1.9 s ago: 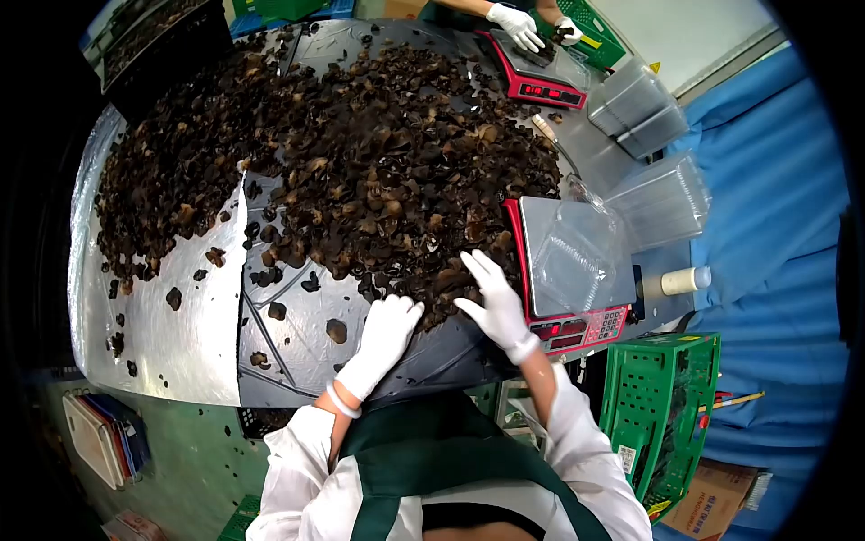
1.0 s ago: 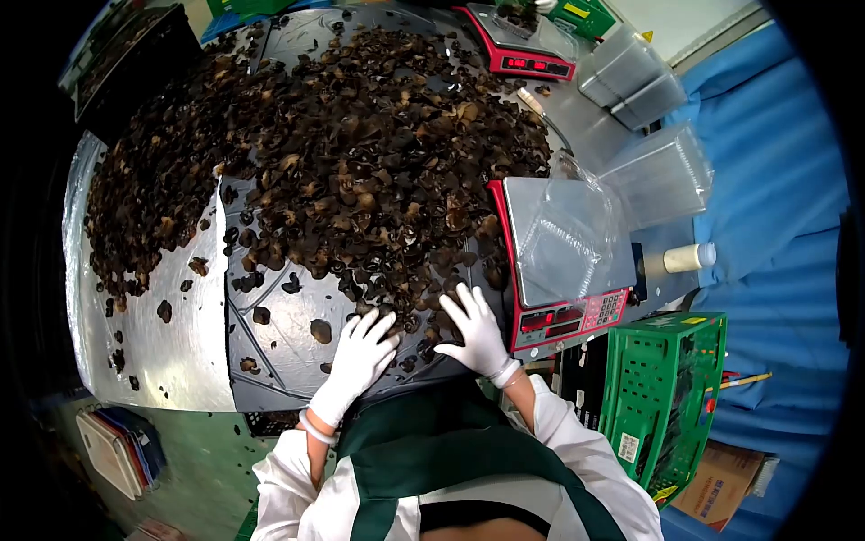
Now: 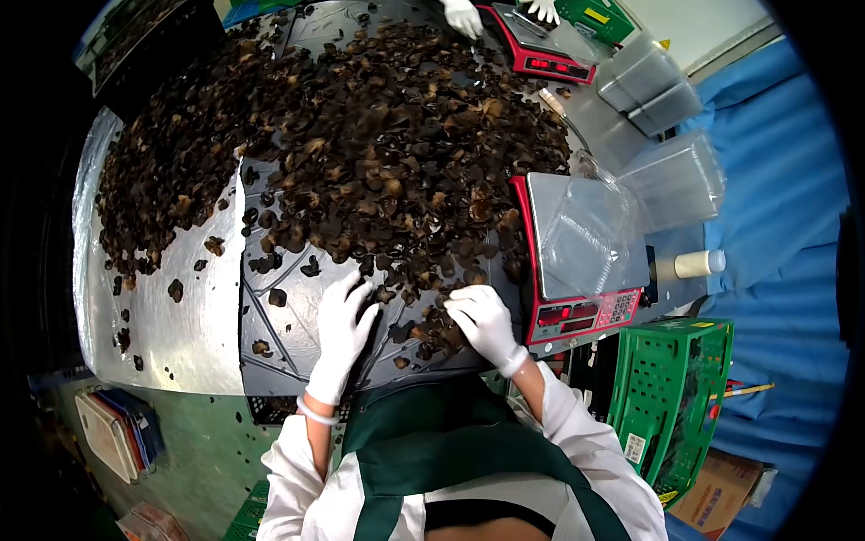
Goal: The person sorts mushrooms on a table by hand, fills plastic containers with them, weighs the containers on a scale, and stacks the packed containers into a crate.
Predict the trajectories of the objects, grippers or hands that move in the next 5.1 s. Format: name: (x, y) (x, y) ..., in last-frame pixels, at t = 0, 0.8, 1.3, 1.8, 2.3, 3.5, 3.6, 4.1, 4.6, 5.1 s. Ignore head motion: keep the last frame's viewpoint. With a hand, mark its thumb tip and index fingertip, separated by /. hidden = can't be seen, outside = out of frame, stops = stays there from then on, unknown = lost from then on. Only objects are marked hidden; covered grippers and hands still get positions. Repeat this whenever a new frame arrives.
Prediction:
handful of dark mushrooms: hidden hidden (438, 330) (438, 330) (436, 334) (584, 257) (594, 252) (597, 258) (581, 256) (581, 256)
left hand: (374, 308)/(367, 288) (344, 312)/(342, 304) (318, 364)/(354, 365) (325, 391)/(308, 368) (421, 367)/(423, 325) (543, 213)/(554, 210) (566, 215)/(573, 210) (605, 267)/(608, 256) (380, 336)/(374, 342) (407, 373)/(400, 369)
right hand: (452, 313)/(451, 304) (413, 308)/(410, 292) (359, 390)/(342, 374) (458, 312)/(460, 283) (434, 353)/(438, 309) (610, 239)/(591, 227) (620, 236)/(608, 228) (611, 261)/(622, 241) (533, 321)/(532, 308) (460, 321)/(453, 312)

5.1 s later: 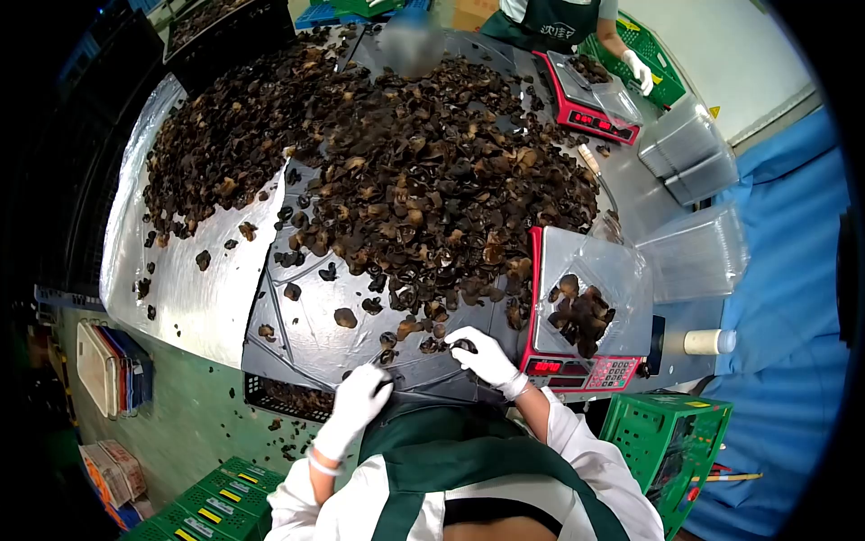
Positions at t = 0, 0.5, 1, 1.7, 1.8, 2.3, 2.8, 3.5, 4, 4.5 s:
handful of dark mushrooms: hidden hidden hidden hidden hidden (336, 314) (336, 314) (359, 326) (368, 333) (464, 298)
left hand: (391, 388)/(385, 382) (341, 354)/(331, 329) (405, 246)/(402, 209) (356, 328)/(351, 309) (361, 331)/(360, 311) (390, 350)/(383, 299) (352, 347)/(349, 317) (368, 351)/(372, 326) (348, 308)/(351, 297) (389, 264)/(418, 252)
right hand: (452, 353)/(448, 342) (428, 348)/(422, 343) (458, 256)/(462, 230) (423, 291)/(413, 263) (417, 296)/(404, 271) (434, 306)/(426, 281) (409, 309)/(395, 287) (390, 341)/(390, 310) (402, 322)/(405, 308) (521, 289)/(505, 269)

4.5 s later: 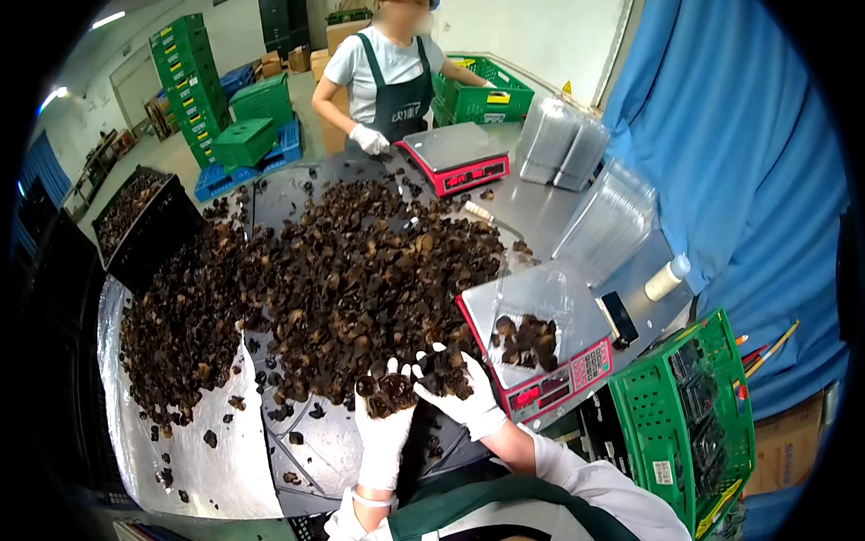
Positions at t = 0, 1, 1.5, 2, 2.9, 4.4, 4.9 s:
handful of dark mushrooms: (416, 383) (526, 339) (526, 339) (526, 339) (526, 339) hidden hidden
left hand: (354, 384)/(371, 366) (461, 355)/(463, 341) (342, 474)/(338, 469) (398, 479)/(382, 468) (371, 433)/(367, 424) (473, 390)/(468, 382) (503, 343)/(503, 329)
right hand: (461, 353)/(439, 345) (588, 323)/(580, 314) (515, 381)/(511, 371) (434, 468)/(404, 463) (416, 433)/(406, 432) (577, 321)/(572, 309) (611, 330)/(604, 323)

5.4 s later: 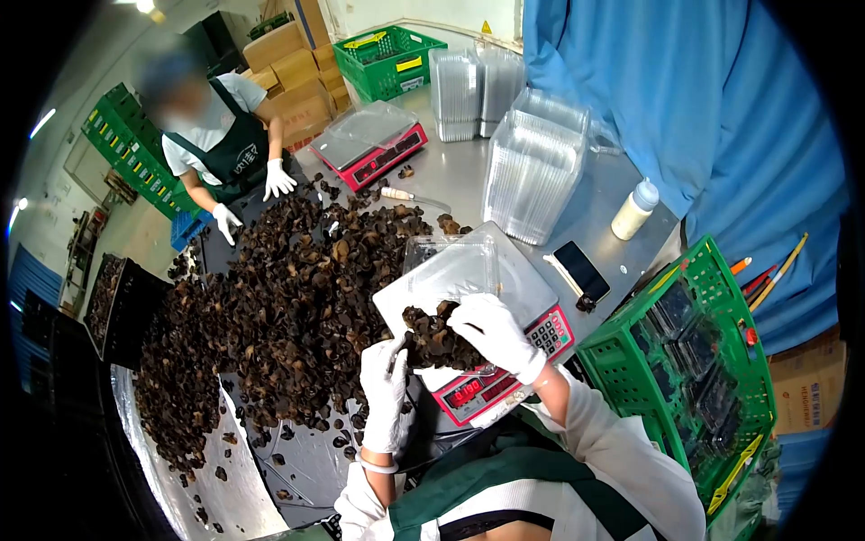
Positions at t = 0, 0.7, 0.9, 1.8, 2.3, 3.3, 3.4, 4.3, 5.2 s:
clear plastic clamshell container: (449, 306) (447, 308) (447, 326) (454, 335) (454, 340) (581, 333) (707, 332) (636, 343) hidden
cream thermos bottle: (631, 216) (631, 216) (631, 216) (631, 216) (631, 216) (631, 216) (631, 216) (629, 217) (634, 190)
light blue thermos cap: (646, 195) (646, 195) (646, 195) (646, 195) (646, 195) (646, 195) (646, 195) (645, 193) (666, 175)
left hand: (405, 353)/(400, 338) (400, 363)/(398, 346) (398, 371)/(402, 357) (414, 382)/(415, 378) (399, 389)/(396, 383) (452, 353)/(449, 332) (470, 346)/(465, 331) (420, 402)/(419, 391) (415, 404)/(403, 388)
right hand: (458, 330)/(454, 325) (489, 288)/(495, 257) (495, 295)/(489, 277) (504, 348)/(500, 362) (490, 368)/(483, 355) (634, 364)/(658, 309) (728, 357)/(760, 319) (645, 182)/(659, 176) (656, 175)/(670, 163)

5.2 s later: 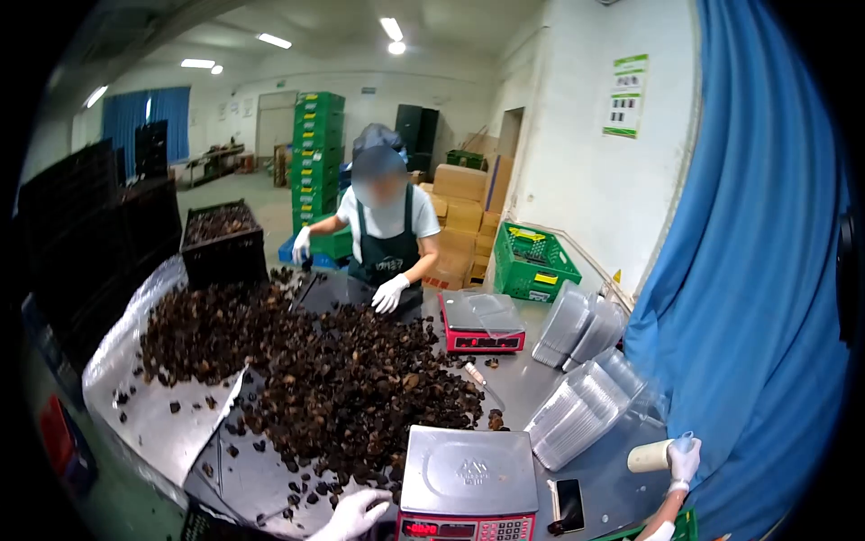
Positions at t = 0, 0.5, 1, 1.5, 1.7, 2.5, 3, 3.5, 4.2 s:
cream thermos bottle: (653, 457) (508, 500) (382, 516) (309, 517) (309, 508) (295, 472) (297, 489) (285, 488) (249, 534)
light blue thermos cap: (684, 450) (540, 484) (391, 501) (325, 481) (328, 457) (338, 456) (299, 411) (340, 461) outside
left hand: (386, 507)/(387, 492) (500, 535)/(497, 474) (364, 540)/(394, 485) (231, 501)/(301, 486) (233, 487)/(300, 496) (249, 469)/(281, 435) (257, 492)/(296, 456) (241, 497)/(268, 454) (193, 478)/(204, 464)
right hand: (673, 447)/(690, 440) (514, 505)/(534, 462) outside/(364, 512) (313, 452)/(315, 447) (303, 422)/(308, 417) (341, 460)/(347, 448) (274, 455)/(290, 432) (339, 473)/(350, 455) outside/(343, 530)

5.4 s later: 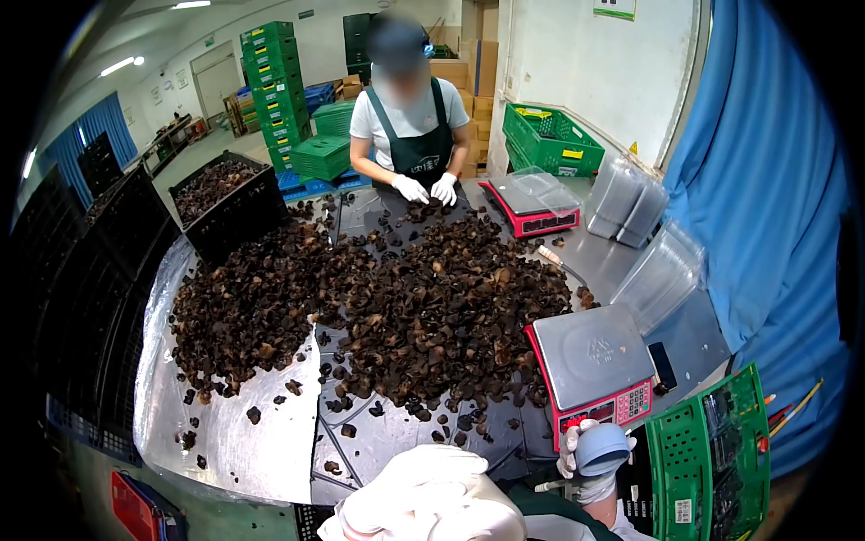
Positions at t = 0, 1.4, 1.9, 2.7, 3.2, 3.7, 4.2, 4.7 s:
light blue thermos cap: (601, 450) (564, 446) stops
right hand: (638, 438)/(580, 424) (610, 431)/(539, 422) stops

